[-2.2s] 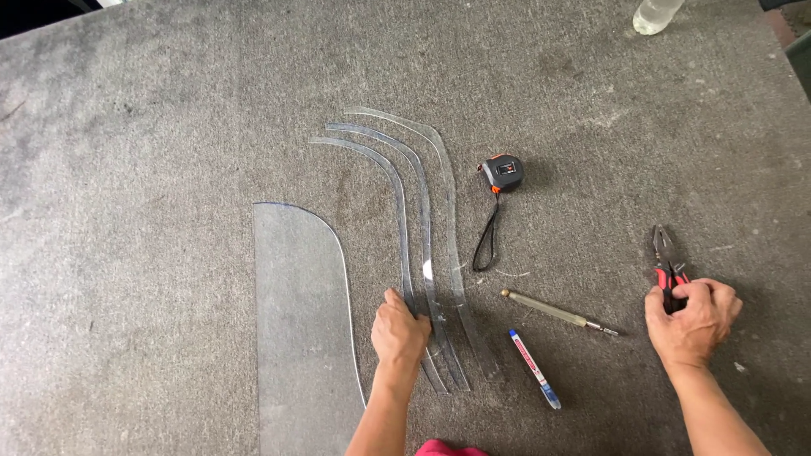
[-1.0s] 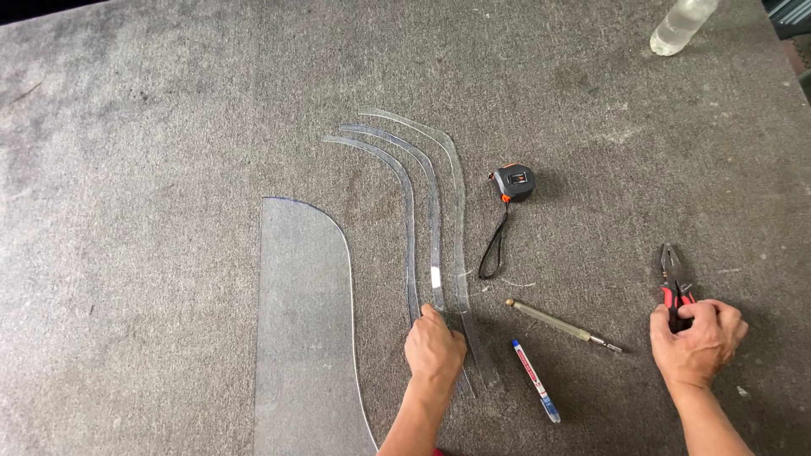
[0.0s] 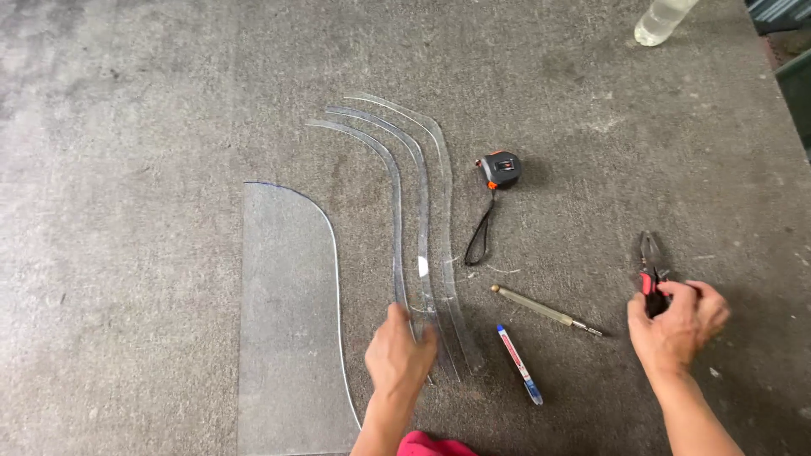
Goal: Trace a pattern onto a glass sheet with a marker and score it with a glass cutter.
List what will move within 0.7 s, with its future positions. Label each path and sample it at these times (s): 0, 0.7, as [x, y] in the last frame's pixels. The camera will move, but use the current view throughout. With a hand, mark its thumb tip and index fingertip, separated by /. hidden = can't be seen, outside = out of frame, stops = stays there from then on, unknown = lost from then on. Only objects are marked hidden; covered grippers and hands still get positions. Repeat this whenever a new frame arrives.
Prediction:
translucent blue marker cap: [535, 394] [501, 402]
left hand: [423, 331]/[398, 324] [289, 392]/[248, 387]
right hand: [637, 297]/[656, 297] [500, 370]/[508, 368]

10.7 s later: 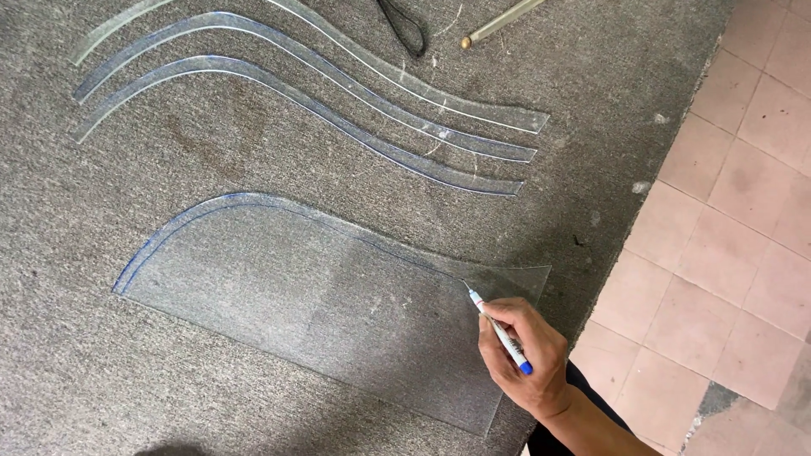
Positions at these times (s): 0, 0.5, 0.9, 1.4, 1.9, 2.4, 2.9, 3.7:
white and blue marker: [501, 331] [554, 335] [613, 327] [553, 227] [491, 228] [490, 223] [495, 221] [512, 225]
translucent blue marker cap: hidden hidden hidden [404, 411] [510, 407] [537, 420] [549, 428] [553, 396]
right hand: [480, 321]/[488, 311] [532, 320]/[538, 314] [592, 313]/[598, 302] [549, 254]/[537, 249] [488, 250]/[479, 251] [490, 246]/[484, 249] [497, 245]/[492, 248] [526, 243]/[527, 244]

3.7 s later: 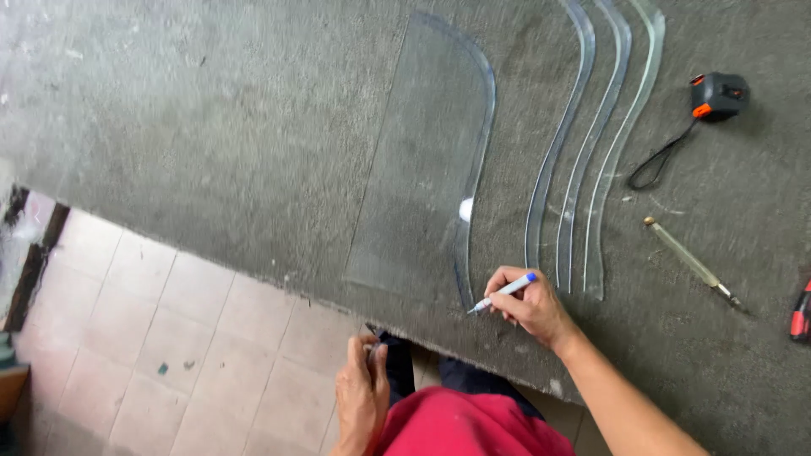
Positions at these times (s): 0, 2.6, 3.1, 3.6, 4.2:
white and blue marker: [504, 293] [710, 256] stops
translucent blue marker cap: [370, 355] [724, 291] stops
brass-ended glass cutter: [693, 263] outside hidden hidden outside
right hand: [493, 303]/[492, 306] outside unknown

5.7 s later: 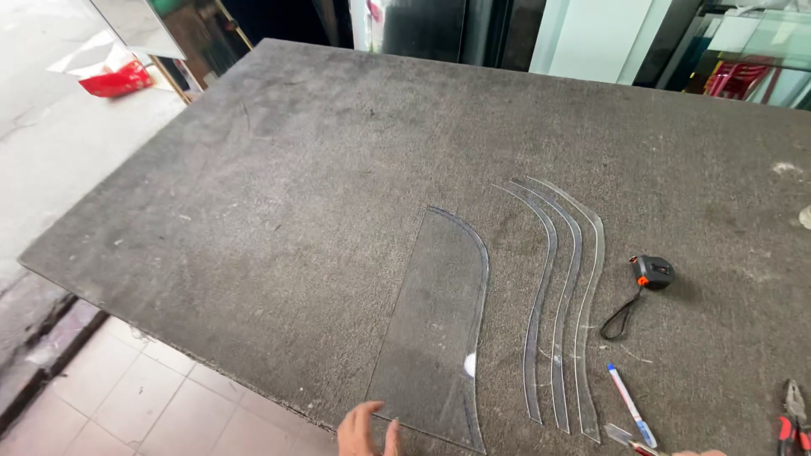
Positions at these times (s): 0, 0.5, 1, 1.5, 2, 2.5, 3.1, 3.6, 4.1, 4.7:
brass-ended glass cutter: hidden [544, 287] [447, 204] [414, 185] [413, 186] [413, 188] [415, 192] [417, 193] [428, 199] [436, 203]
left hand: [391, 419]/[371, 400] [360, 316]/[341, 270] [364, 293]/[341, 254] stops

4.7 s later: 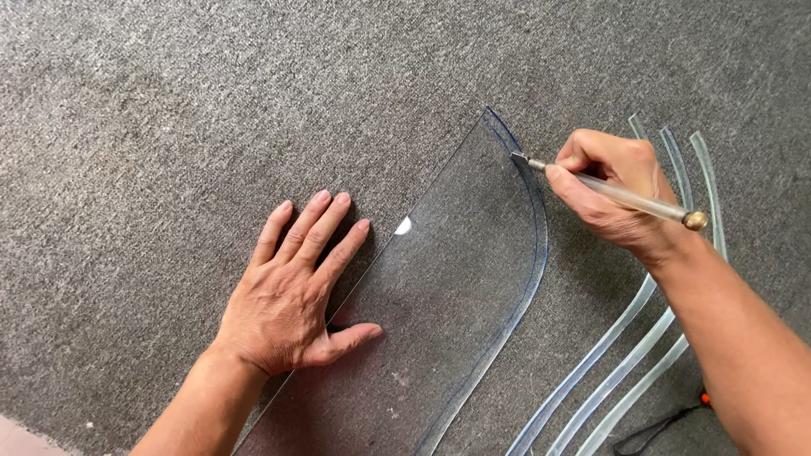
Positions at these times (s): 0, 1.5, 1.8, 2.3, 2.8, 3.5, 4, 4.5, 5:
brass-ended glass cutter: [610, 190] [611, 287] [600, 305] [589, 329] [570, 356] [544, 391] [521, 417] [493, 454] outside
right hand: [550, 171]/[572, 181] [564, 247]/[578, 265] [560, 263]/[571, 284] [555, 283]/[562, 305] [544, 305]/[549, 329] [525, 336]/[524, 362] [505, 359]/[502, 386] [480, 391]/[474, 417] [459, 421]/[456, 452]

